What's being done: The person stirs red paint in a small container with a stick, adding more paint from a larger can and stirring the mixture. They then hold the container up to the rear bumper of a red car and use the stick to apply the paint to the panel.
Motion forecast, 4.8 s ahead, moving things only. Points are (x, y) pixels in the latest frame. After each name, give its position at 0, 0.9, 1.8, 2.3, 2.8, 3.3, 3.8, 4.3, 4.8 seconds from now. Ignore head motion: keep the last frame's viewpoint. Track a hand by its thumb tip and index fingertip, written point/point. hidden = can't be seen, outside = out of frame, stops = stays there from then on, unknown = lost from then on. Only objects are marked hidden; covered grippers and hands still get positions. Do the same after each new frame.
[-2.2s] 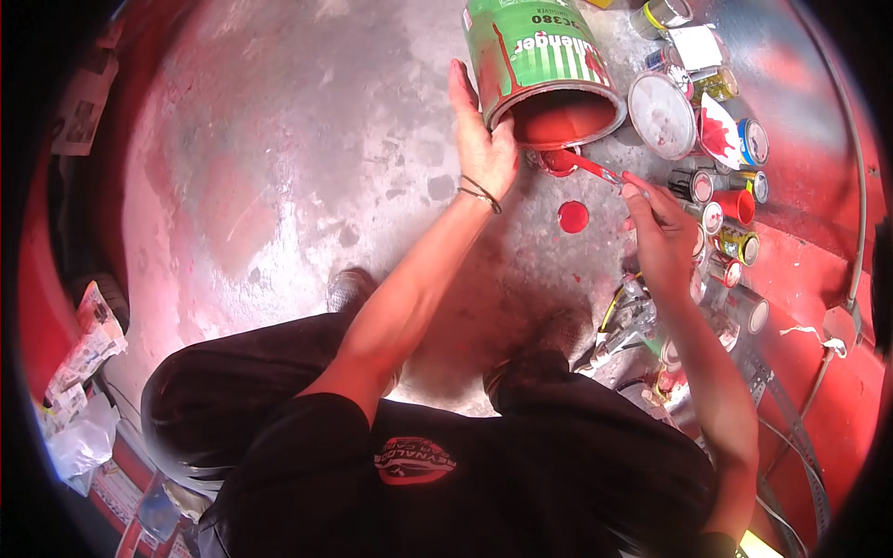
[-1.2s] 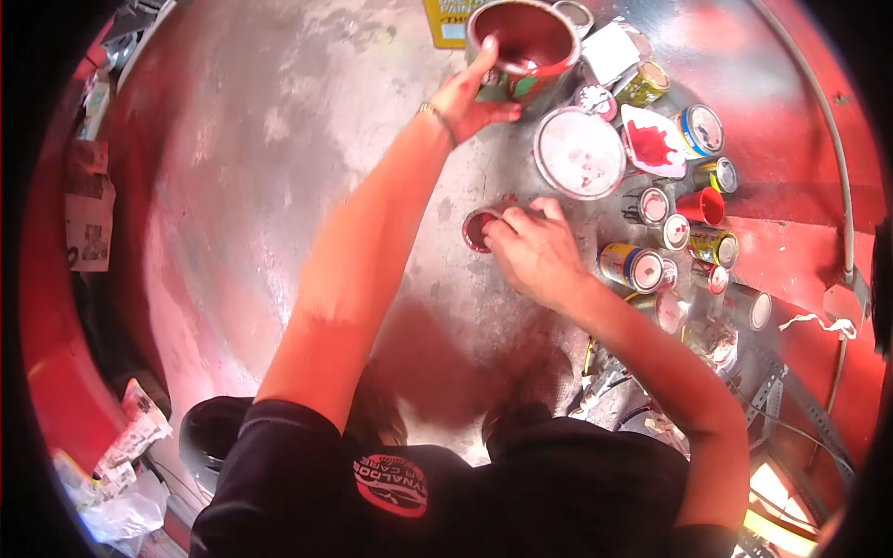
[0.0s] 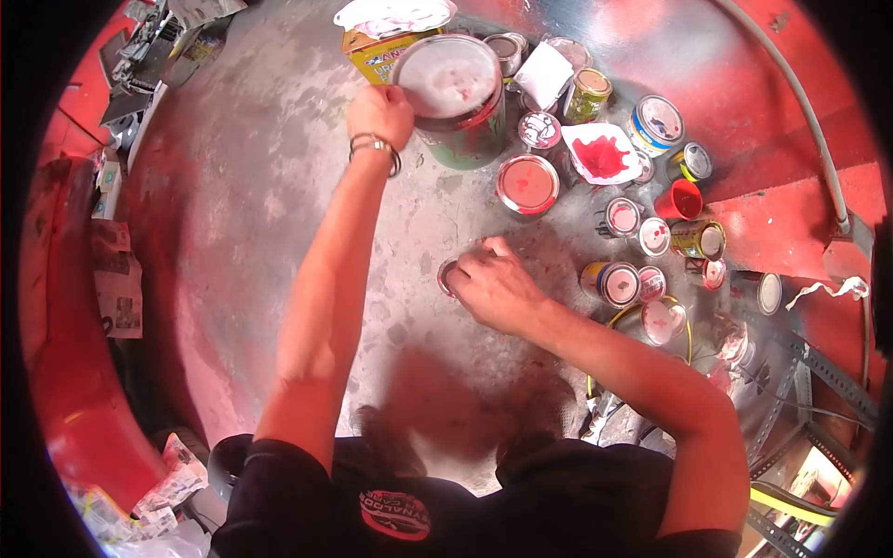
small container of red paint: (451, 278) (455, 279) (331, 298) (318, 322) (310, 325) (292, 323) (280, 314) (195, 333) (129, 409)
red-coated stirring stick: hidden (450, 280) (293, 319) (278, 340) (277, 335) (269, 333) (282, 302) (171, 302) (114, 423)
left hand: (405, 89)/(403, 103) (470, 303)/(443, 255) (354, 328)/(330, 271) (339, 340)/(313, 300) (327, 341)/(304, 309) (308, 334)/(284, 308) (298, 326)/(273, 301) (215, 341)/(190, 321) (139, 404)/(127, 407)
right hand: (465, 288)/(460, 282) (463, 285)/(457, 277) (298, 313)/(298, 304) (277, 340)/(278, 332) (282, 340)/(280, 333) (273, 334)/(272, 328) (285, 295)/(290, 288) (155, 290)/(166, 279) (106, 421)/(108, 415)

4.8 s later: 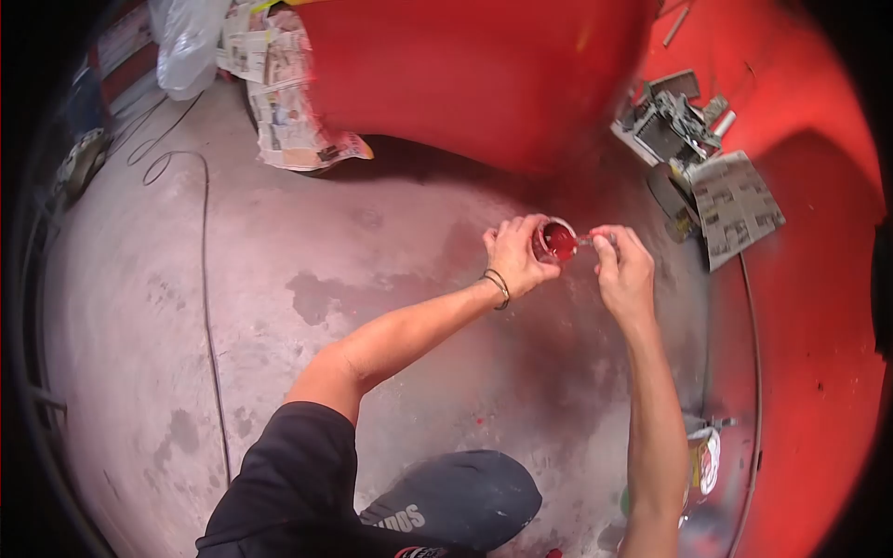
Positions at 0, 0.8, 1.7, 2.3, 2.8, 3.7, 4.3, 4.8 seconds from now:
small container of red paint: (554, 241) (509, 19) (527, 83) (652, 486) (612, 514) (612, 512) (606, 517) (602, 556)
red-coated stirring stick: (583, 240) (600, 14) (585, 85) (649, 506) (613, 539) (611, 532) (617, 531) outside
left hand: (557, 268)/(544, 222) (537, 50)/(497, 28) (546, 135)/(517, 94) (627, 493)/(652, 472) (593, 523)/(612, 509) (594, 522)/(614, 502) (588, 523)/(609, 507) outside/(609, 546)
right hand: (603, 238)/(598, 236) (656, 26)/(644, 31) (633, 95)/(621, 86) (645, 532)/(649, 515) outside/(613, 555) (621, 553)/(616, 548) (620, 541)/(625, 535) outside

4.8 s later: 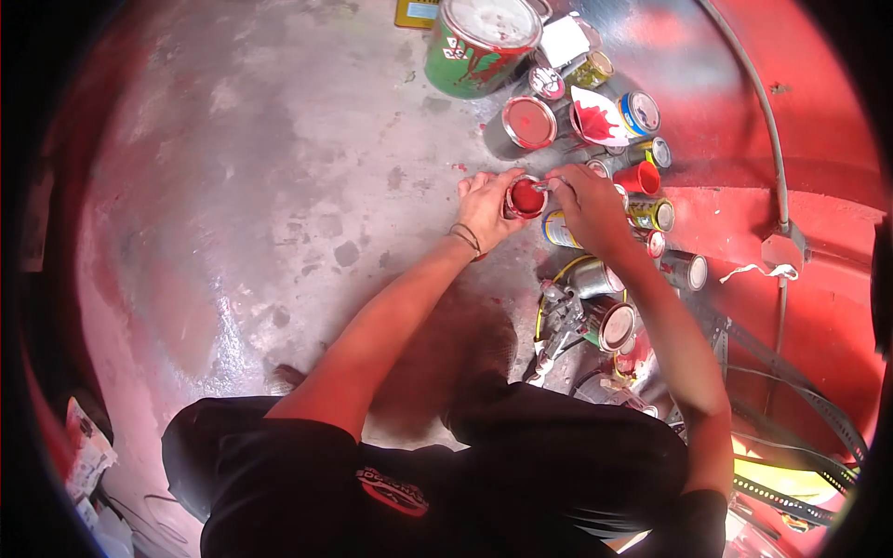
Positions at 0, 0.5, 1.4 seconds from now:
small container of red paint: (525, 198) (543, 183) (553, 185)
red-coated stirring stick: (541, 187) (568, 179) (583, 190)
left hand: (524, 222)/(519, 170) (543, 212)/(524, 161) (413, 167)/(426, 167)
right hand: (557, 182)/(556, 181) (582, 181)/(583, 161) (540, 220)/(538, 207)

